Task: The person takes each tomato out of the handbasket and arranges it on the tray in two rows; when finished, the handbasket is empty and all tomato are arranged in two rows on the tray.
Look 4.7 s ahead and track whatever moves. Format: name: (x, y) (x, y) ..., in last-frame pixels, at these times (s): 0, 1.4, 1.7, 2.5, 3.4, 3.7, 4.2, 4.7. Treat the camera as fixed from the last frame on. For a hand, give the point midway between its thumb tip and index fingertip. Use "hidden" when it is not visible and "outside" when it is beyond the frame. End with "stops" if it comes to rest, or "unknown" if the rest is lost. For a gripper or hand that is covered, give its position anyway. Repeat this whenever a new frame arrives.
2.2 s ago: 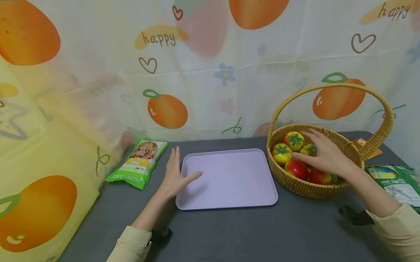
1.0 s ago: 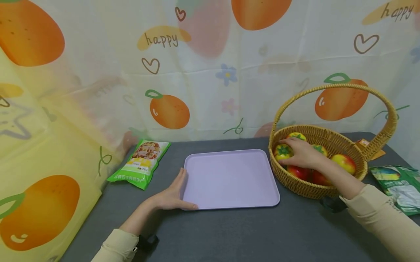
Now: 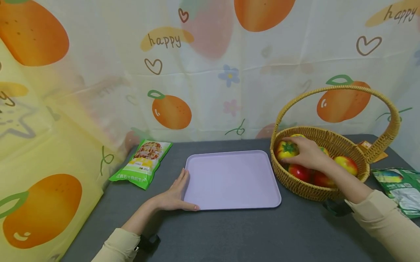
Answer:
yellow-red tomato: (287, 151) (266, 153) (251, 156) (227, 159) (207, 160) (204, 160) (201, 159) (200, 160)
right hand: (277, 150) (257, 150) (244, 154) (219, 157) (201, 158) (198, 157) stops

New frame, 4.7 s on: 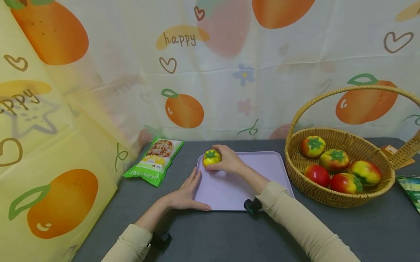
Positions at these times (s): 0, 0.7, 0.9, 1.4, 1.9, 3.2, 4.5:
right hand: (207, 156) (216, 156) (221, 156) (236, 155) (263, 153) (319, 149) (321, 157)

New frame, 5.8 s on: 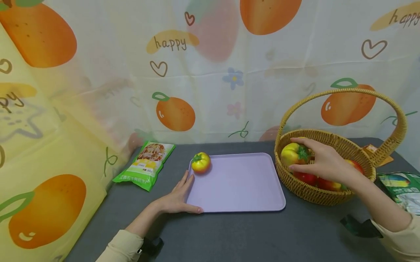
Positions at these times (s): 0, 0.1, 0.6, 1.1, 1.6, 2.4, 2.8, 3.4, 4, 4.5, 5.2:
yellow-red tomato: (295, 156) (291, 156) (268, 161) (254, 162) (244, 161) (231, 162) stops
right hand: (285, 154) (281, 155) (259, 158) (246, 160) (236, 159) (223, 160) (222, 160) (221, 159) (231, 155) (251, 153) (290, 145)

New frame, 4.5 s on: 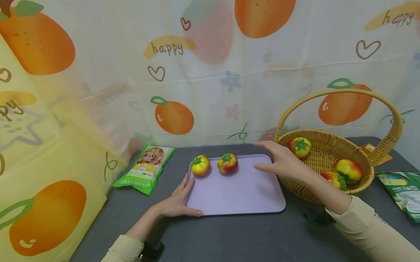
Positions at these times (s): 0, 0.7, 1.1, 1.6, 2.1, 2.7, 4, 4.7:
yellow-red tomato: (300, 148) (300, 148) (300, 148) (299, 148) (298, 148) (298, 147) (297, 150) (269, 159)
right hand: (250, 155) (288, 146) (293, 139) (291, 143) (290, 147) (290, 146) (290, 149) (264, 158)

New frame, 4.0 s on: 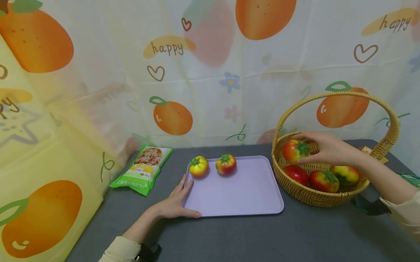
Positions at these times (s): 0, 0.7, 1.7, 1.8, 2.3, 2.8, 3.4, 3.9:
yellow-red tomato: (296, 151) (268, 160) (249, 165) stops
right hand: (289, 151) (263, 159) (242, 165) (242, 164) (242, 162) (243, 162) (247, 160) (264, 163)

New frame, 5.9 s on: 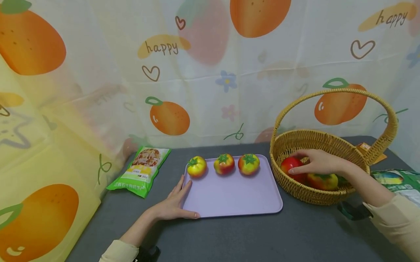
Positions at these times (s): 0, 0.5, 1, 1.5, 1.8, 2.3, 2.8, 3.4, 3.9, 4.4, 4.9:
mostly red tomato: (292, 167) (291, 158) (280, 155) (249, 167) (234, 175) (216, 183) (202, 189) (196, 192) (199, 193) (199, 196) (198, 196)
right hand: (285, 164) (285, 155) (277, 151) (246, 163) (229, 171) (212, 180) (198, 186) (192, 189) (197, 190) (197, 194) (196, 195)

